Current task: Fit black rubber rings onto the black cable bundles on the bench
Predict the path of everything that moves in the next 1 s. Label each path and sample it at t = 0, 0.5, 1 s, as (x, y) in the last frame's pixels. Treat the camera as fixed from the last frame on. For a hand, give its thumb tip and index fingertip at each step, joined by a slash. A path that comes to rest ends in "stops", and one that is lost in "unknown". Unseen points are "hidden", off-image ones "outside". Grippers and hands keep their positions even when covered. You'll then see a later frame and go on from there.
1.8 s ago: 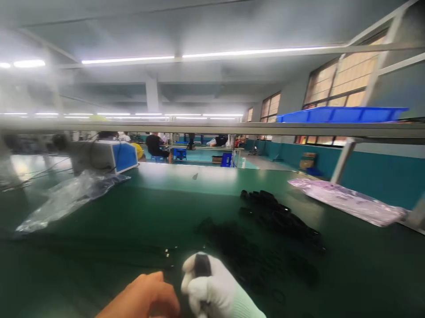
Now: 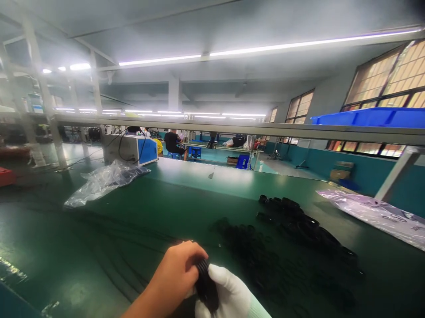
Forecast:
black cable: (206, 284) (201, 274) (200, 271)
left hand: (192, 269)/(208, 263) (187, 261)/(200, 251) (191, 257)/(197, 247)
right hand: (209, 266)/(190, 274) (210, 256)/(190, 266) (197, 285)/(190, 262)

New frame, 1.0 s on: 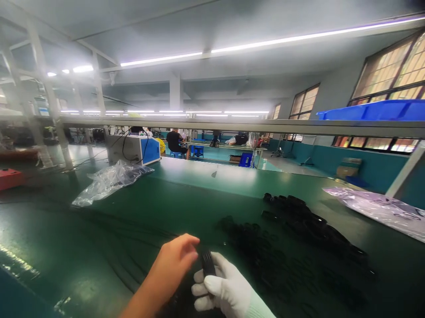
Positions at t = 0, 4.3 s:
left hand: (197, 255)/(204, 245) (115, 201)/(124, 203)
right hand: (205, 283)/(197, 259) (215, 240)/(207, 228)

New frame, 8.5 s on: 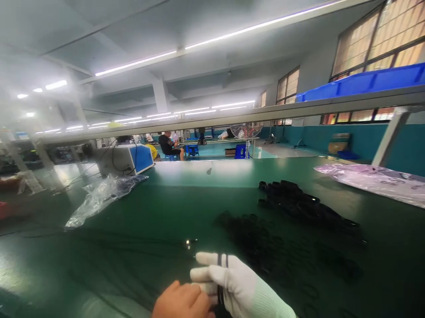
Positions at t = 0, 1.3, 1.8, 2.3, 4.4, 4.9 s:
black cable: (220, 278) (200, 307) (219, 271) (210, 286) hidden hidden

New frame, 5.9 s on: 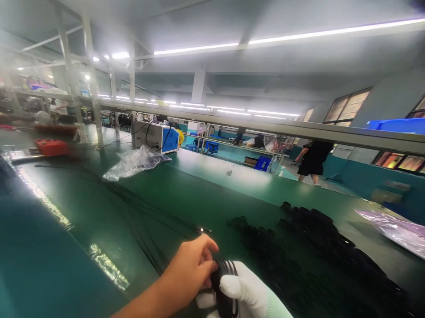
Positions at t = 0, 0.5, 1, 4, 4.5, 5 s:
black cable: (226, 287) (219, 289) (222, 281) hidden hidden (225, 271)
left hand: (212, 267)/(218, 256) (215, 271)/(212, 265) (214, 308)/(211, 304) unknown
right hand: (225, 284)/(210, 285) (208, 293)/(201, 297) (217, 267)/(210, 270) unknown

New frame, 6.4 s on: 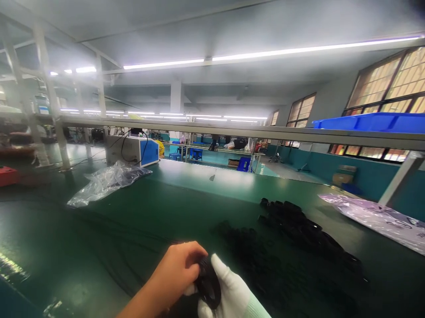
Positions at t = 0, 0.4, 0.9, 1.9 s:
black cable: (208, 283) (204, 282) (200, 279) (197, 285)
left hand: (194, 269)/(208, 263) (191, 265)/(204, 260) (197, 264)/(202, 256) (194, 275)/(194, 275)
right hand: (212, 254)/(191, 272) (209, 259)/(188, 277) (205, 257)/(187, 268) (196, 296)/(187, 279)

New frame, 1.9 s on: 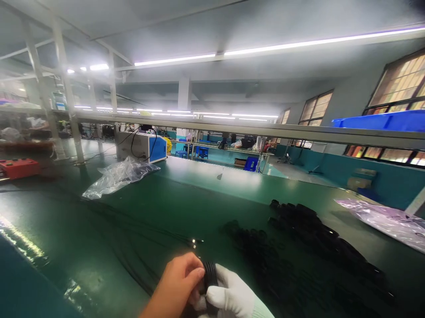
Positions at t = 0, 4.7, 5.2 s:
left hand: (206, 272)/(206, 272) (168, 223)/(172, 223) (171, 228)/(172, 227)

